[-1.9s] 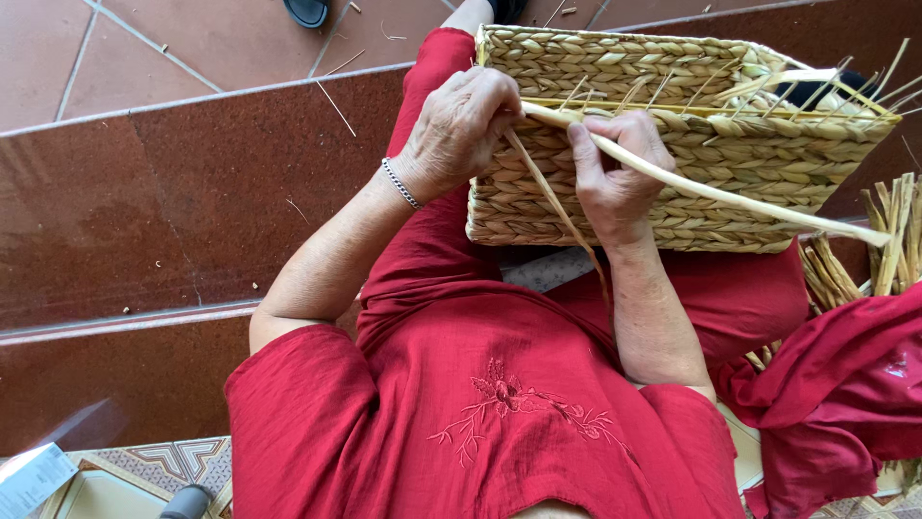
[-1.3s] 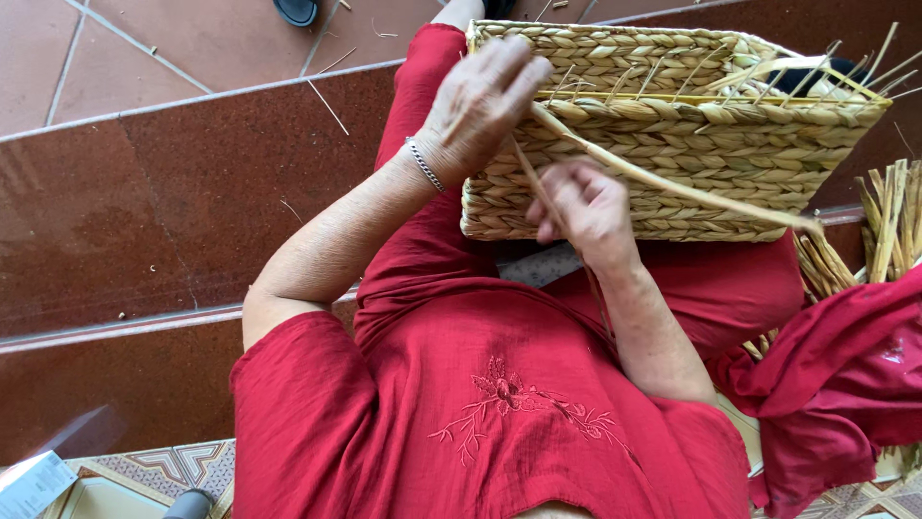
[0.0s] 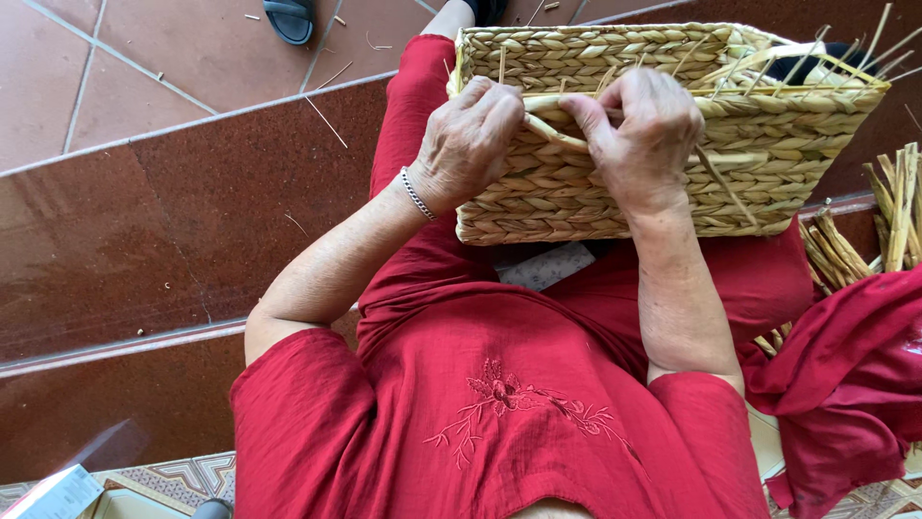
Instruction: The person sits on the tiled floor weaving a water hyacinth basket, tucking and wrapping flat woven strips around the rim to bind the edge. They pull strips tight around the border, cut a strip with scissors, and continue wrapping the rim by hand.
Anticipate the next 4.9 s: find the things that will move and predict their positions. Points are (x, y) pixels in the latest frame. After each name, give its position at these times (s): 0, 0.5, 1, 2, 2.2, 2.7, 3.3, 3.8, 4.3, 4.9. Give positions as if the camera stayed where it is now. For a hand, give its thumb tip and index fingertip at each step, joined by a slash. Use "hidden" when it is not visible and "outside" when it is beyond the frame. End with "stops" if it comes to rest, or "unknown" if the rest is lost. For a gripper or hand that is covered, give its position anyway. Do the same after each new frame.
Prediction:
woven water hyacinth basket: (663, 136) (657, 137) (659, 139) (659, 143) (656, 142) (655, 140) (659, 144) (657, 148) (651, 148) (651, 152)
pale flat hyacinth strip: (583, 146) (567, 143) (587, 140) (580, 142) (572, 150) (583, 128) (610, 146) (609, 144) (612, 154) (649, 172)
left hand: (513, 117)/(514, 116) (529, 82)/(530, 42) (530, 122)/(561, 91) (536, 114)/(537, 108) (543, 95)/(539, 88) (561, 62)/(574, 41) (582, 145)/(584, 111) (566, 128)/(572, 115) (579, 86)/(573, 68) (588, 99)/(606, 85)
right hand: (562, 102)/(608, 117) (575, 130)/(598, 123) (578, 143)/(598, 136) (578, 114)/(611, 128) (581, 133)/(597, 144) (591, 135)/(604, 130) (627, 98)/(640, 109) (610, 100)/(651, 119) (637, 139)/(654, 159) (716, 163)/(737, 161)

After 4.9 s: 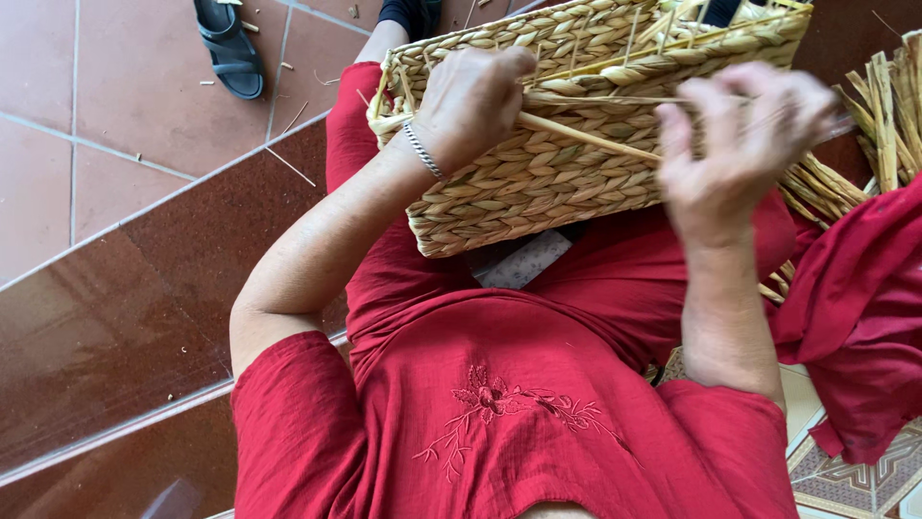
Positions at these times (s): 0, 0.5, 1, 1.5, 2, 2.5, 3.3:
pale flat hyacinth strip: (594, 140) (556, 93) (559, 87) (555, 125) (567, 112) (600, 122) (615, 124)
left hand: (515, 82)/(529, 65) (527, 135)/(536, 84) (526, 98)/(528, 89) (529, 73)/(521, 61) (540, 81)/(558, 53) (576, 106)/(569, 84) (554, 69)/(557, 31)
right hand: (653, 115)/(671, 108) (578, 90)/(591, 85) (576, 80)/(607, 83) (571, 114)/(588, 131) (580, 120)/(602, 115) (620, 58)/(637, 67) (653, 103)/(690, 101)

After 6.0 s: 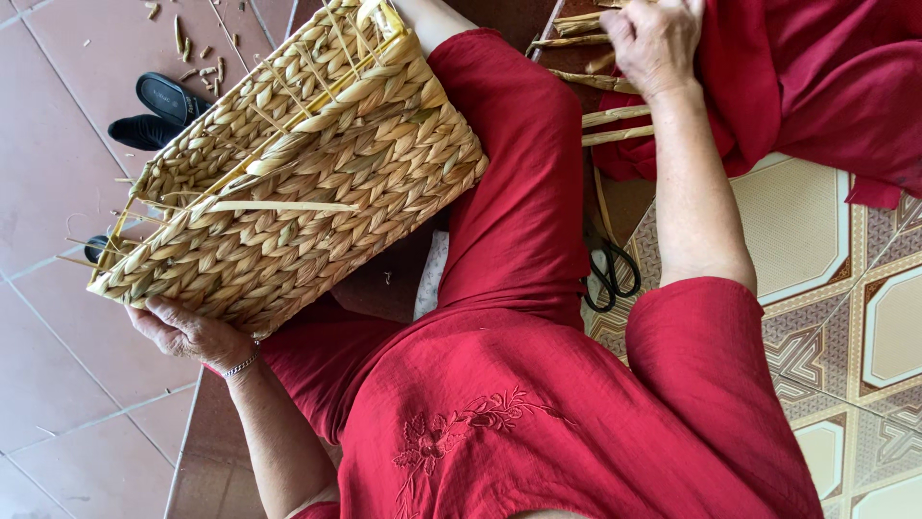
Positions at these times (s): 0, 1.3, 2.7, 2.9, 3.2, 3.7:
woven water hyacinth basket: (295, 180) (294, 176) (269, 162) (275, 155) (269, 150) (277, 147)
pale flat hyacinth strip: (284, 206) (284, 206) (284, 206) (284, 206) (227, 170) hidden
long tan hyacinth strip: hidden hidden (463, 65) (455, 69) (417, 85) (401, 68)
left hand: (145, 301)/(131, 282) (148, 298)/(131, 279) (276, 182)/(265, 187) (226, 156)/(192, 141) (248, 162)/(231, 162) (256, 161)/(246, 159)

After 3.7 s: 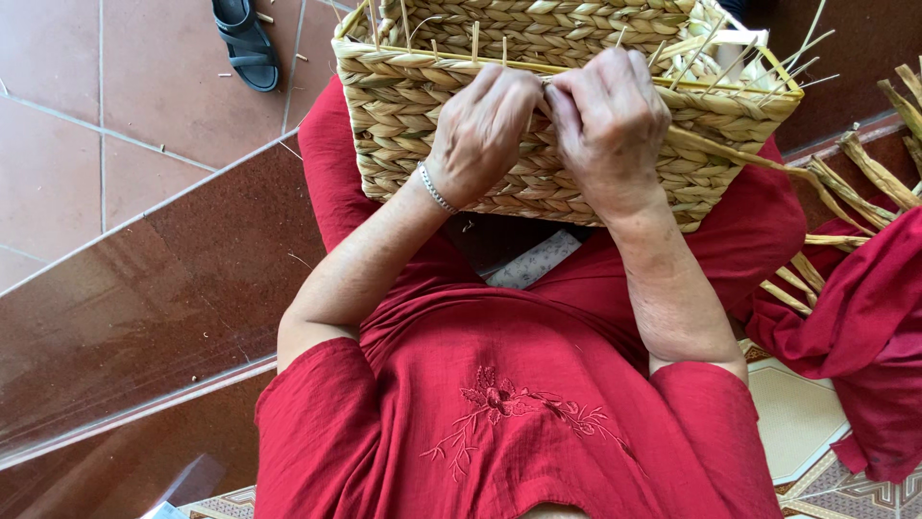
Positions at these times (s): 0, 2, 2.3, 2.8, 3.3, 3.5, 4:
long tan hyacinth strip: (742, 157) (751, 159) (760, 155) (754, 159) (758, 168) (762, 171) (759, 180)
left hand: (532, 100)/(532, 94) outside (549, 71)/(569, 69) (563, 65)/(556, 72) (561, 23)/(561, 14) (611, 6)/(583, 42) (597, 88)/(600, 82)
right hand: (553, 84)/(562, 85) (562, 113)/(558, 88) (567, 103)/(562, 81) (566, 104)/(569, 82) (550, 110)/(553, 97) (549, 115)/(549, 103) (563, 145)/(562, 136)

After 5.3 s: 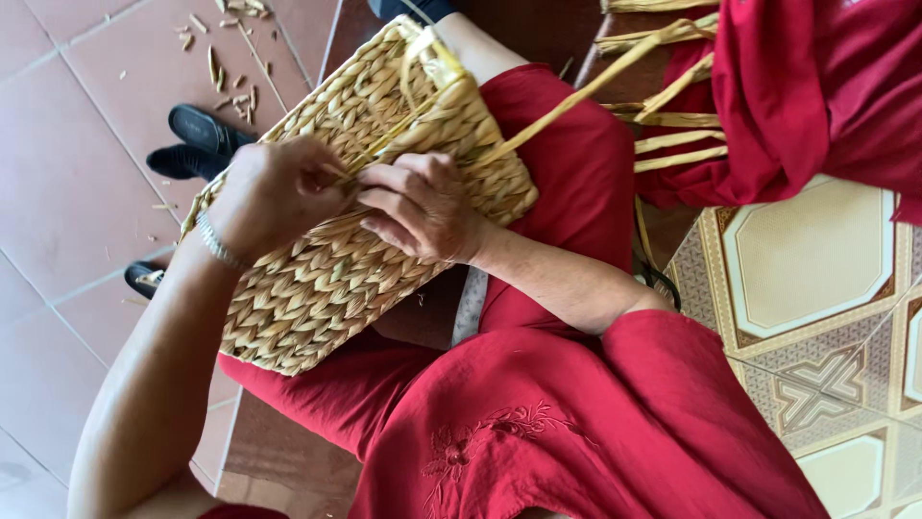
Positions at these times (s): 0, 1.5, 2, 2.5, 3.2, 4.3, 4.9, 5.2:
woven water hyacinth basket: (357, 199) (361, 204) (364, 207) (353, 210) (340, 214) (329, 194) (317, 203) (322, 193)
long tan hyacinth strip: (562, 105) (511, 129) (511, 129) (511, 129) (511, 129) (511, 129) (511, 129) (518, 125)
thick tan hyacinth strip: hidden hidden hidden hidden (577, 170) (506, 112) (485, 118) (477, 129)
red cloth: (807, 101) (870, 149) (857, 120) stops
left hand: (340, 193)/(332, 176) (329, 281)/(331, 279) (390, 279)/(400, 275) (395, 281)/(402, 276) (416, 243)/(408, 237) (320, 146)/(314, 149) (343, 200)/(321, 172) (347, 198)/(333, 179)
right hand: (363, 221)/(366, 198) (858, 54)/(883, 35) unknown

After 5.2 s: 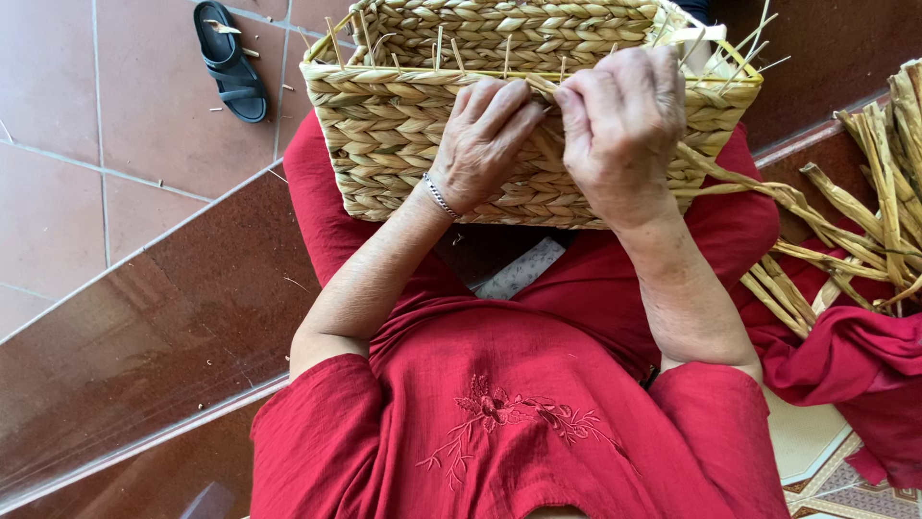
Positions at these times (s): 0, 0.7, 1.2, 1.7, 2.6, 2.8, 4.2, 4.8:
woven water hyacinth basket: (526, 110) (523, 111) (524, 113) (524, 114) (516, 121) (523, 122) (521, 119) (513, 128)
long tan hyacinth strip: (706, 189) (697, 172) hidden hidden (647, 148) (747, 174) hidden hidden
thick tan hyacinth strip: (713, 169) (715, 161) (746, 159) (757, 159) (707, 121) (762, 136) (759, 167) (731, 141)
left hand: (525, 130)/(537, 106) (530, 88)/(550, 51) (549, 102)/(566, 61) (562, 97)/(559, 78) (552, 80)/(583, 44) (580, 77)/(600, 62) (586, 74)/(588, 71) (573, 86)/(591, 69)
right hand: (554, 87)/(572, 91) (561, 120)/(581, 100) (583, 96)/(586, 89) (598, 78)/(622, 69) (713, 122)/(753, 132) (590, 163)/(631, 138) (613, 102)/(638, 124) (798, 158)/(819, 173)

